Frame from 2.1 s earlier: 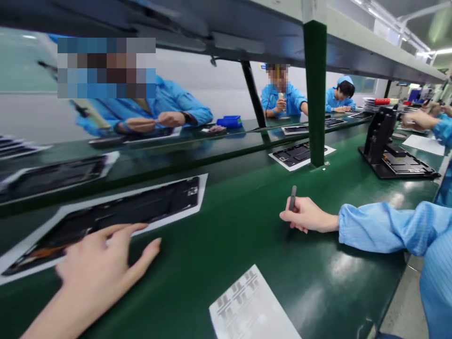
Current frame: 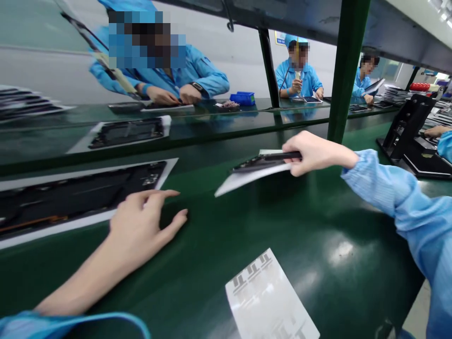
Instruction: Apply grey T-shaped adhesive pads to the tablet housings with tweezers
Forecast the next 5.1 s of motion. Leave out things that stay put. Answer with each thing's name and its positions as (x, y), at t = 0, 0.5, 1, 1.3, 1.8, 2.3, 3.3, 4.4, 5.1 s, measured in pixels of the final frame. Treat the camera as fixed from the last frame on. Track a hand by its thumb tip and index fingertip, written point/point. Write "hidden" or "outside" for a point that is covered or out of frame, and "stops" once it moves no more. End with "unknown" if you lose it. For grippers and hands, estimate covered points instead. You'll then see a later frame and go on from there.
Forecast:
black tweezers: (282, 156) (426, 250) (326, 262) (295, 273) (296, 265) (296, 263) (381, 264) (409, 297) (406, 291)
black tablet housing on white paper: (260, 165) (350, 234) (338, 231) stops
grey T-shaped adhesive pad: hidden hidden hidden hidden hidden (281, 323) (343, 301) (350, 305) (350, 306)
left hand: (184, 203)/(177, 197) (211, 225)/(210, 212) (290, 325)/(293, 260) (289, 327)/(294, 263) outside/(295, 257) outside/(295, 265) unknown
right hand: (294, 168)/(295, 164) (423, 249)/(413, 257) (291, 283)/(325, 304) (276, 303)/(288, 301) (274, 286)/(289, 290) (279, 278)/(297, 282) (353, 272)/(372, 278) (366, 287)/(388, 314) (367, 286)/(385, 308)

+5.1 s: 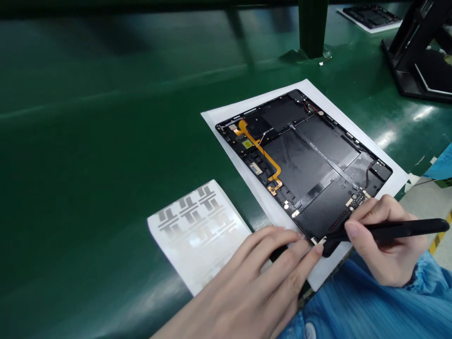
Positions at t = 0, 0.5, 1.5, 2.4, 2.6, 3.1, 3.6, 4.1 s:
black tweezers: (388, 231) (376, 228) (376, 226) (380, 234) (377, 219) (367, 219) (374, 209) (379, 202)
left hand: (292, 281)/(322, 256) (305, 284)/(320, 262) (283, 272)/(318, 248) (282, 272)/(316, 246) (277, 280)/(317, 256) (279, 282)/(316, 260) (283, 276)/(320, 258) (290, 267)/(323, 244)
right hand: (341, 225)/(360, 246) (328, 229)/(350, 246) (335, 226)/(358, 244) (335, 247)/(356, 255) (345, 243)/(352, 237) (334, 241)/(343, 237) (337, 222)/(348, 223) (342, 212)/(351, 217)

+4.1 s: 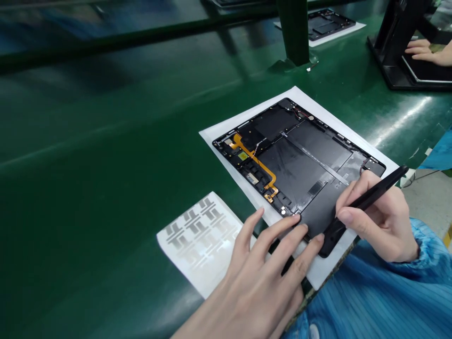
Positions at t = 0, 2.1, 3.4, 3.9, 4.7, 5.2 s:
black tweezers: (367, 201) (349, 203) hidden hidden hidden (395, 185)
black tablet housing on white paper: (299, 169) outside outside stops
black tablet housing on white paper: (325, 24) (325, 24) (270, 30) (265, 30) (110, 25) (308, 162)
left hand: (290, 268)/(321, 244) (39, 112)/(25, 133) unknown
right hand: (331, 213)/(342, 217) (327, 213)/(346, 212) (233, 54)/(233, 40) (225, 51)/(231, 43) (162, 49)/(164, 42) (383, 187)/(372, 190)

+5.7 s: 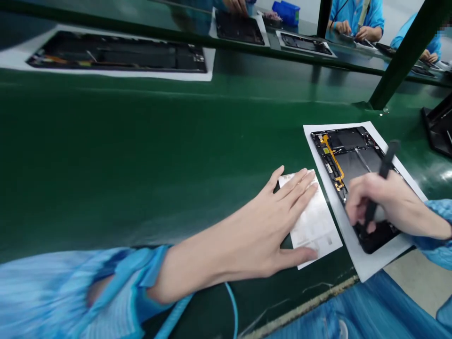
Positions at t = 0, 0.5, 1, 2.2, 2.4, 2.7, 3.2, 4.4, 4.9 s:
black tweezers: (378, 188) (324, 197) (324, 194) (427, 246) (429, 247) (428, 248) (428, 249) (415, 237) (415, 239)
grey T-shaped adhesive pad: hidden (301, 233) (301, 232) (366, 237) (365, 237) (365, 236) (363, 237) (360, 237) (366, 238)
left hand: (315, 252)/(322, 187) (313, 258)/(322, 188) (322, 255)/(327, 187) (358, 264)/(354, 253) (357, 263)/(354, 251) (357, 264)/(352, 253) (361, 254)/(356, 250) (354, 258)/(357, 254) (333, 242)/(359, 240)
right hand: (354, 182)/(350, 225) (303, 211)/(311, 215) (306, 208)/(320, 216) (386, 232)/(402, 248) (387, 232)/(403, 250) (386, 233)/(403, 250) (385, 235)/(402, 251) (375, 231)/(392, 247) (379, 228)/(396, 250)

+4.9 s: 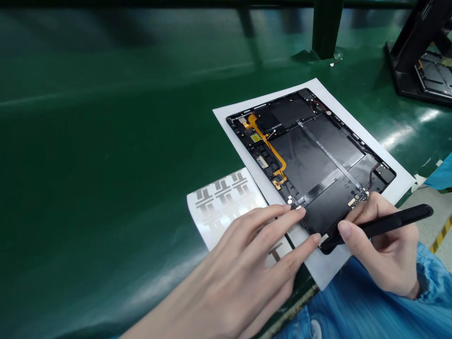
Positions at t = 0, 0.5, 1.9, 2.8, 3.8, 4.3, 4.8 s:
black tweezers: (378, 227) (381, 235) (369, 209) (379, 204) (364, 211) (374, 217) (371, 217)
black tablet housing on white paper: (311, 162) (311, 162) (311, 162) (311, 162) hidden hidden outside
left hand: (279, 261)/(318, 241) (283, 258)/(318, 243) (282, 270)/(319, 252) (293, 265)/(320, 246) unknown
right hand: (335, 225)/(356, 247) (333, 240)/(352, 255) (332, 221)/(351, 226) (347, 204)/(359, 215) (340, 210)/(348, 227) (352, 212)/(354, 230) (345, 214)/(349, 233)

